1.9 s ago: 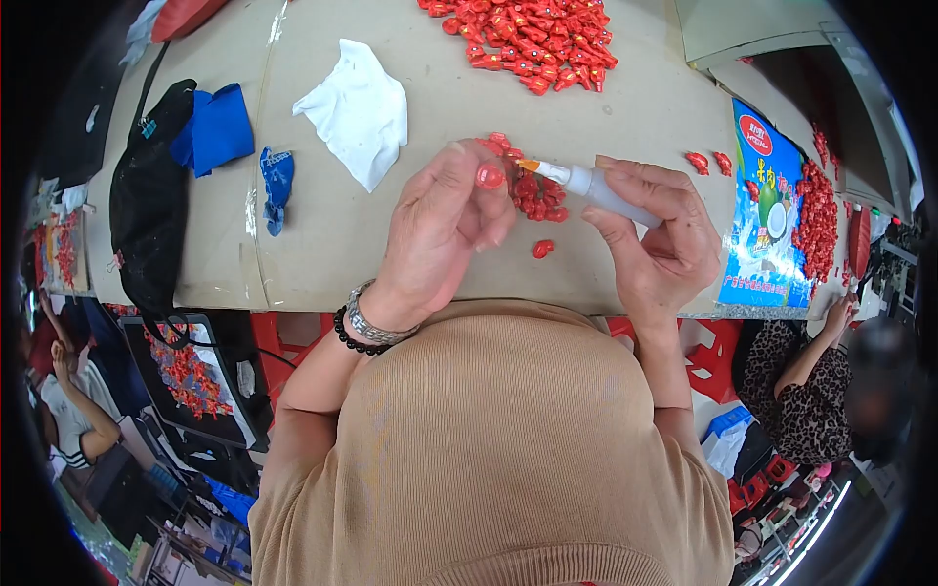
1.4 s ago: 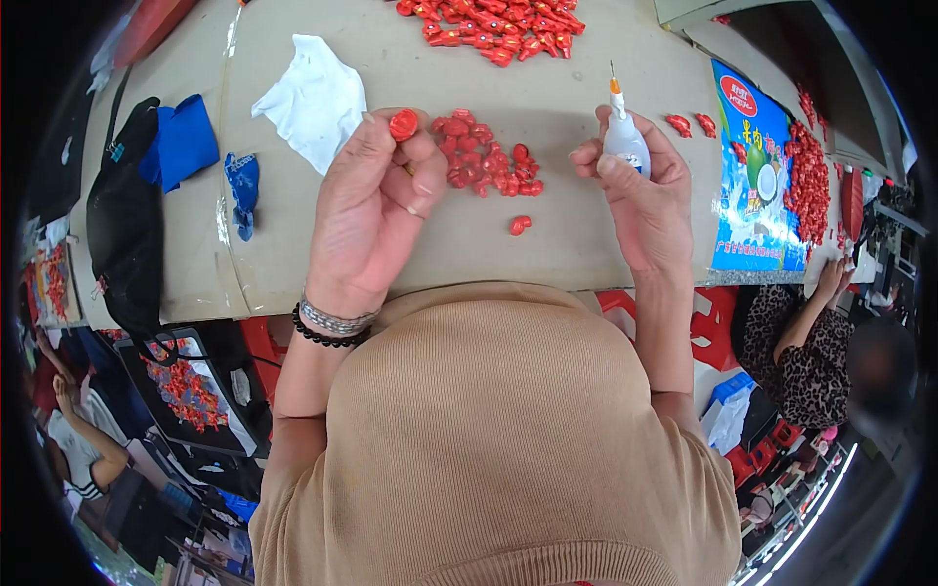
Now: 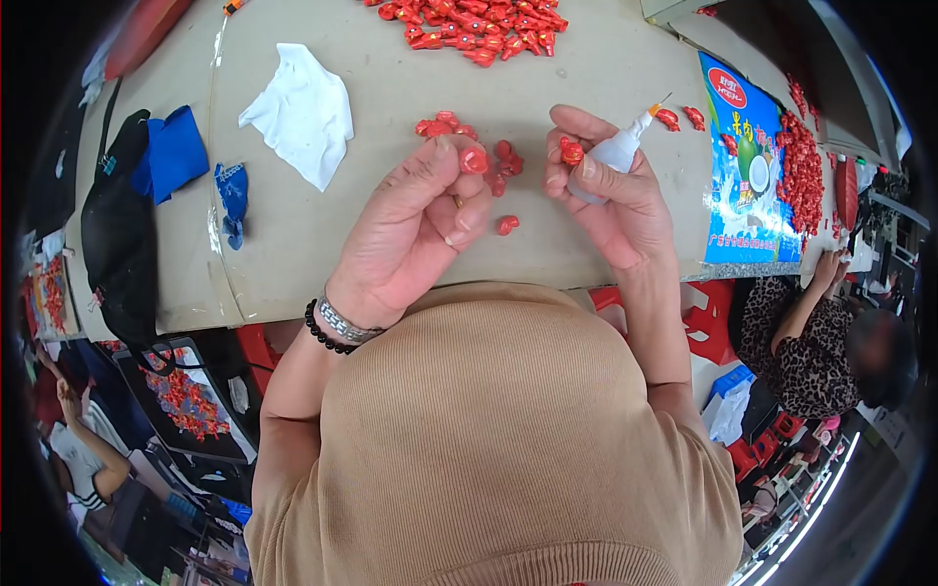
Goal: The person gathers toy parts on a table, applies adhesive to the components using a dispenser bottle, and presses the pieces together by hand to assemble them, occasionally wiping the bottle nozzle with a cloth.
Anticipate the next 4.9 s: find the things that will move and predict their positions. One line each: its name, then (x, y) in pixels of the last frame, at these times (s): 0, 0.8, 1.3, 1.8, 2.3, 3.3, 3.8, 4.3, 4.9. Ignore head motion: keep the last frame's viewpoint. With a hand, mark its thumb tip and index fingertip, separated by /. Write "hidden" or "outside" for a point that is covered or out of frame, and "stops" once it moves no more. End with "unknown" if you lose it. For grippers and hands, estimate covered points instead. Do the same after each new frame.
white glue bottle with orange needle tip: (608, 161) (585, 138) (582, 160) (572, 171) (570, 159) (575, 161) (566, 179) (572, 179) (585, 190)
red cone-shaped toy body: (473, 161) (478, 159) (491, 172) (498, 188) (492, 181) (492, 175) (490, 180) (499, 177) (501, 160)
small red toy cap: (572, 152) (538, 147) (518, 173) (513, 184) (509, 176) (506, 167) (501, 173) (508, 170) (516, 162)
left hand: (441, 142)/(474, 161) (450, 150)/(467, 161) (470, 163)/(483, 167) (484, 177)/(487, 185) (473, 167)/(476, 181) (473, 172)/(480, 172) (472, 173)/(469, 185) (485, 167)/(479, 182) (479, 154)/(481, 151)
right hand: (586, 164)/(559, 121) (524, 168)/(548, 131) (505, 200)/(532, 159) (502, 207)/(525, 173) (500, 200)/(517, 167) (515, 159)/(523, 161) (502, 172)/(515, 173) (506, 172)/(514, 162) (510, 171)/(530, 146)

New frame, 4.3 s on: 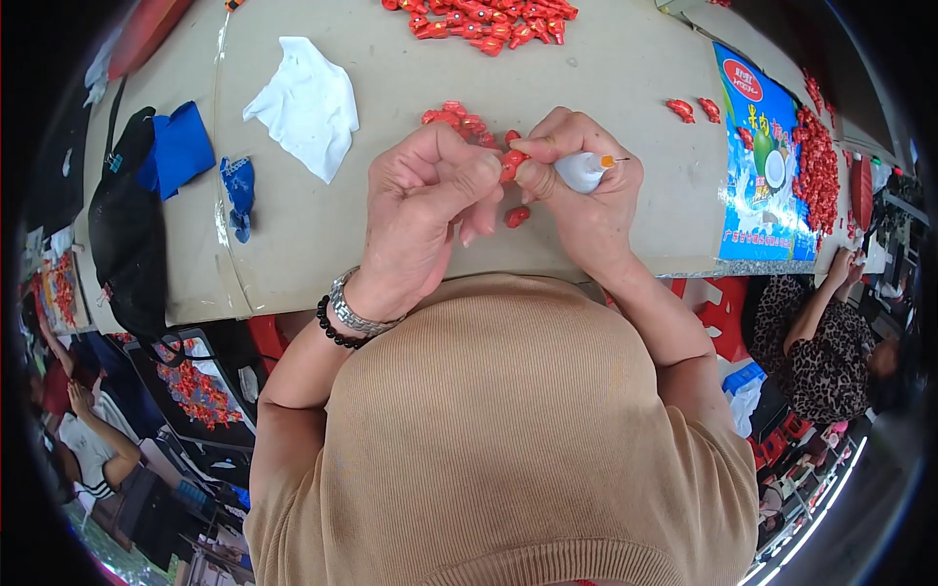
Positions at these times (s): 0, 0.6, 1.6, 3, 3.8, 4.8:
white glue bottle with orange needle tip: (582, 171) (595, 183) (597, 210) (719, 151) (703, 152) (572, 92)
red cone-shaped toy body: (506, 168) (508, 151) (510, 171) (661, 127) hidden (668, 114)
small red toy cap: (514, 161) (523, 153) (525, 171) (673, 131) hidden (690, 123)
left hand: (490, 159)/(485, 174) (484, 145)/(486, 142) (506, 176)/(502, 154) (509, 40)/outside (430, 44)/(413, 22) (432, 69)/(454, 69)
right hand: (513, 163)/(520, 154) (516, 163)/(537, 136) (509, 190)/(535, 168) (688, 129)/(690, 124) (664, 125)/(670, 120) (508, 79)/(501, 42)

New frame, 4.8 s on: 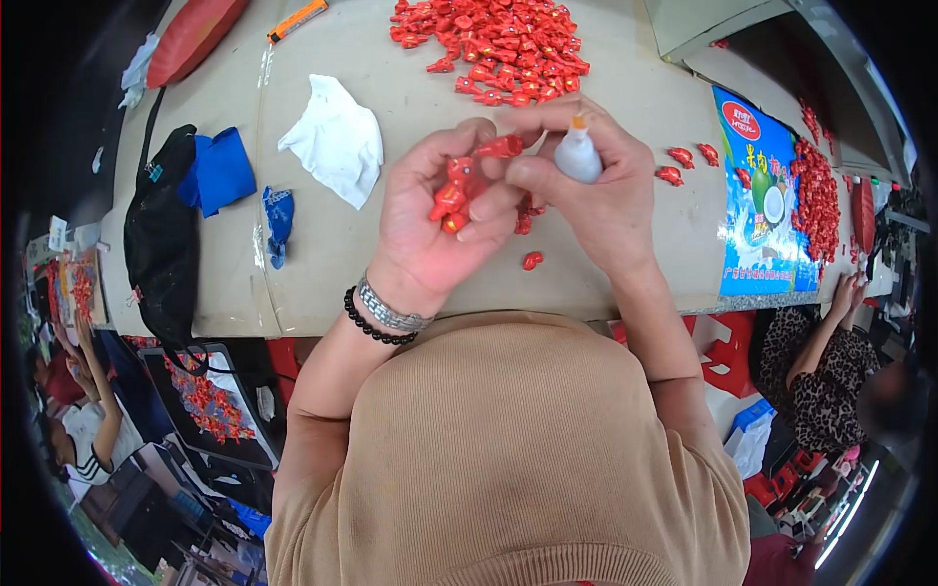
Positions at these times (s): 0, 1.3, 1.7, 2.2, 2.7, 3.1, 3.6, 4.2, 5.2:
white glue bottle with orange needle tip: (577, 155) (610, 183) (594, 188) stops
red cone-shaped toy body: (501, 148) (475, 155) (486, 159) (488, 161) (479, 160) (470, 156) (467, 157) (475, 162) (480, 167)
handful of red toy bodies: (453, 196) (447, 229) (452, 235) (452, 237) (447, 236) (443, 232) (441, 233) (451, 237) (447, 240)
left hand: (462, 131)/(481, 133) (454, 159)/(481, 145) (465, 167)/(487, 149) (466, 166)/(488, 148) (460, 162)/(477, 145) (455, 159)/(466, 141) (452, 161)/(465, 141) (447, 160)/(485, 158) (460, 166)/(478, 154)
right hand: (525, 144)/(520, 111) (593, 199)/(620, 167) (584, 198)/(604, 171) (583, 193)/(601, 170) unknown

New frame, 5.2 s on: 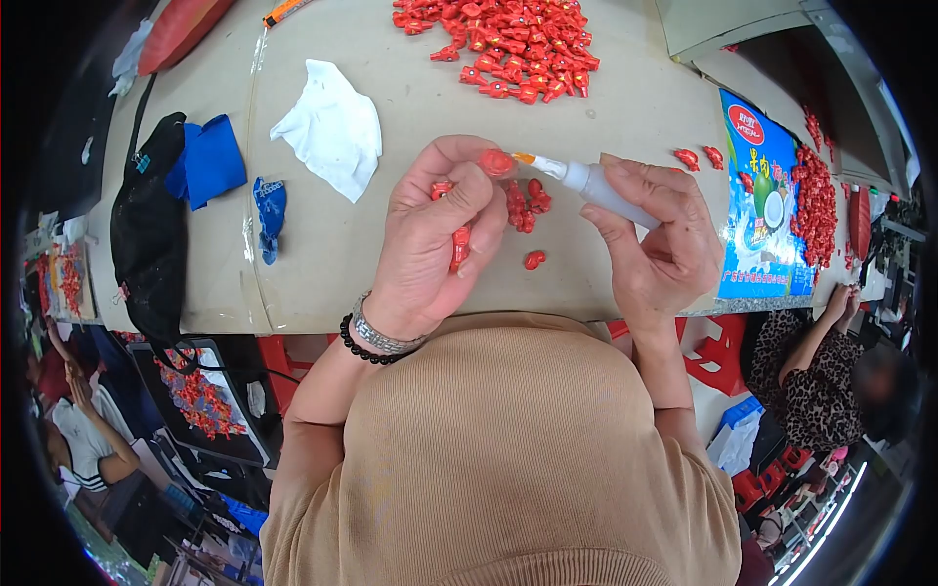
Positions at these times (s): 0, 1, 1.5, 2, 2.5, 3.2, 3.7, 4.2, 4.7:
white glue bottle with orange needle tip: (608, 190) (618, 196) (635, 180) (590, 199) (576, 188) (565, 212) (642, 177) (614, 176) (614, 183)
red cone-shaped toy body: (495, 163) (486, 159) (478, 154) (396, 133) (448, 152) (439, 149) (484, 161) (516, 187) (529, 195)
small red toy cap: hidden hidden hidden hidden hidden hidden (591, 175) (560, 180) (549, 191)
handful of red toy bodies: (457, 239) (454, 238) (447, 235) (392, 217) (429, 231) (422, 227) (449, 235) (456, 209) (466, 209)
left hand: (475, 161)/(493, 149) (471, 157)/(486, 143) (454, 154)/(476, 143) (369, 144)/(400, 128) (416, 155)/(453, 142) (408, 151)/(444, 142) (453, 158)/(484, 156) (500, 187)/(509, 176) (515, 195)/(520, 186)
right hand: (587, 203)/(614, 174) (595, 210)/(626, 183) (612, 194)/(641, 156) (560, 201)/(560, 174) (552, 195)/(562, 178) (560, 210)/(536, 195) (592, 172)/(590, 161) (556, 181)/(561, 166) (547, 188)/(550, 174)

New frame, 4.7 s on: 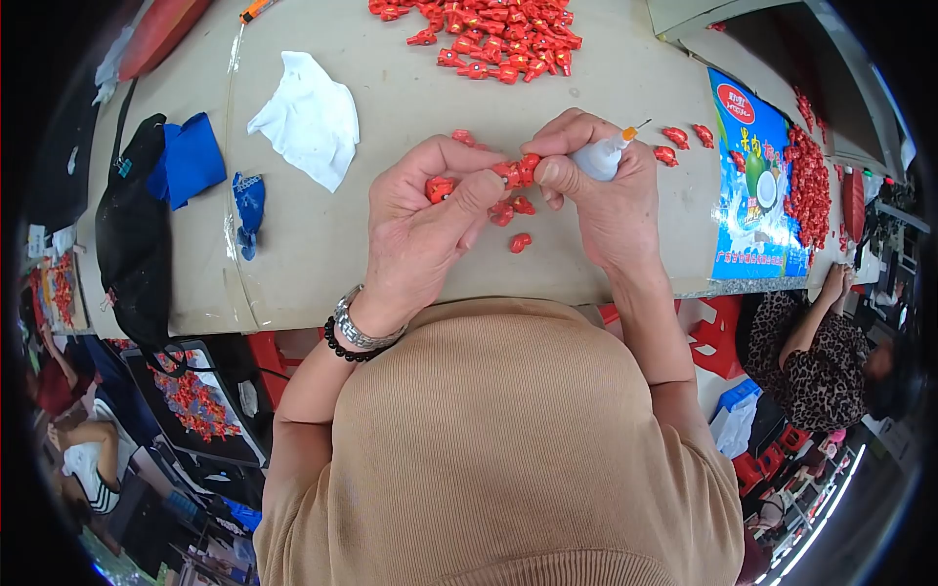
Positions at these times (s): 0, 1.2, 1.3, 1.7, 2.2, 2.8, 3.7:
white glue bottle with orange needle tip: (598, 158) (602, 183) (609, 178) (609, 197) (601, 210) (595, 218) (738, 184)
red cone-shaped toy body: (507, 173) (520, 179) (526, 171) (525, 160) (521, 170) (522, 181) (701, 156)
small red toy cap: (529, 168) (536, 172) (543, 165) (538, 162) (541, 176) (538, 185) (712, 159)
handful of red toy bodies: (441, 190) (454, 194) (457, 188) (461, 176) (457, 196) (460, 201) (476, 199)
left hand: (493, 173)/(498, 165) (511, 179)/(512, 177) (517, 176)/(514, 167) (513, 154)/(523, 155) (515, 183)/(514, 159) (515, 190)/(509, 173) (465, 129)/(504, 146)
right hand: (526, 166)/(530, 151) (532, 172)/(543, 167) (539, 169)/(554, 161) (529, 176)/(555, 155) (528, 189)/(554, 170) (519, 195)/(550, 184) (714, 163)/(717, 163)

